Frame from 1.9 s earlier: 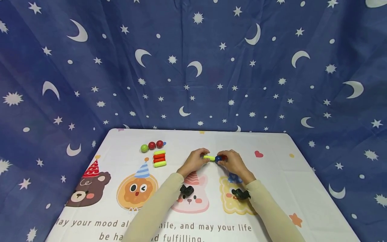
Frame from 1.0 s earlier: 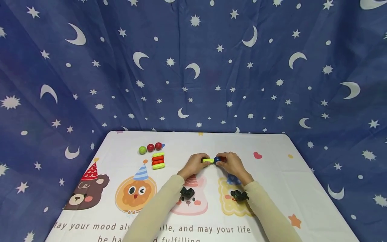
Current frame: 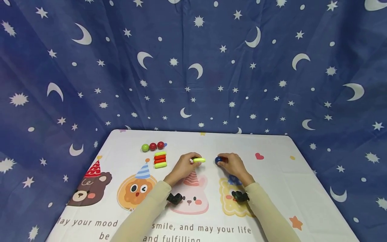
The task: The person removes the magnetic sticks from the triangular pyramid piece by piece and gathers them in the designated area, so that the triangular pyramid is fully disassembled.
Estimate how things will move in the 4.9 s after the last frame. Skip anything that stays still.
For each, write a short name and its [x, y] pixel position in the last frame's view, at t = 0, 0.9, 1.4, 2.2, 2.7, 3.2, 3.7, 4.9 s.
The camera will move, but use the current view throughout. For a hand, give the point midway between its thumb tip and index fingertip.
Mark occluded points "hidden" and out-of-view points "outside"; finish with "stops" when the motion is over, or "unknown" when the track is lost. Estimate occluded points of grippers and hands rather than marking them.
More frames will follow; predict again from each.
yellow magnetic stick: [199, 160] [177, 160] [167, 162] [160, 166] stops
left hand: [200, 161] [179, 161] [168, 162] [161, 167] [161, 167] [160, 164] [174, 157] [210, 157]

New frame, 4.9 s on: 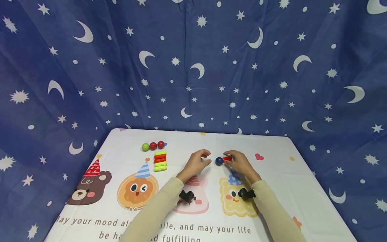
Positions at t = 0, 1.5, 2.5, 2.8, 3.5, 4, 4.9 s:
blue magnetic ball: [219, 161] [217, 160] [209, 158] [205, 159] [191, 155] [178, 153] [151, 149]
red magnetic stick: [227, 159] [227, 161] [225, 161] [223, 161] [218, 161] [216, 161] [213, 164]
left hand: [210, 157] [220, 161] [211, 159] [208, 158] [193, 155] [180, 153] [153, 148]
right hand: [223, 158] [223, 161] [222, 163] [220, 163] [216, 162] [213, 162] [210, 166]

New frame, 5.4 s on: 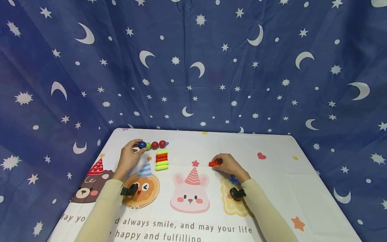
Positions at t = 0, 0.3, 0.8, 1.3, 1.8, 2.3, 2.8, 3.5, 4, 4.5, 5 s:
left hand: [143, 144] [139, 144] [139, 147] [140, 147] [140, 144] [163, 143] [187, 150] [208, 161] [212, 163] [212, 165] [207, 163]

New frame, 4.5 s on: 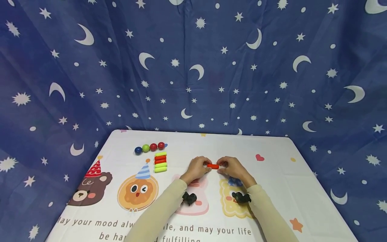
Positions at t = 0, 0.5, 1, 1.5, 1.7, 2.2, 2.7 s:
red magnetic stick: [213, 166] [207, 164] [200, 162] [188, 163] [182, 161] [169, 167] [161, 172]
left hand: [211, 166] [206, 164] [199, 163] [186, 163] [180, 163] [168, 169] [159, 174]

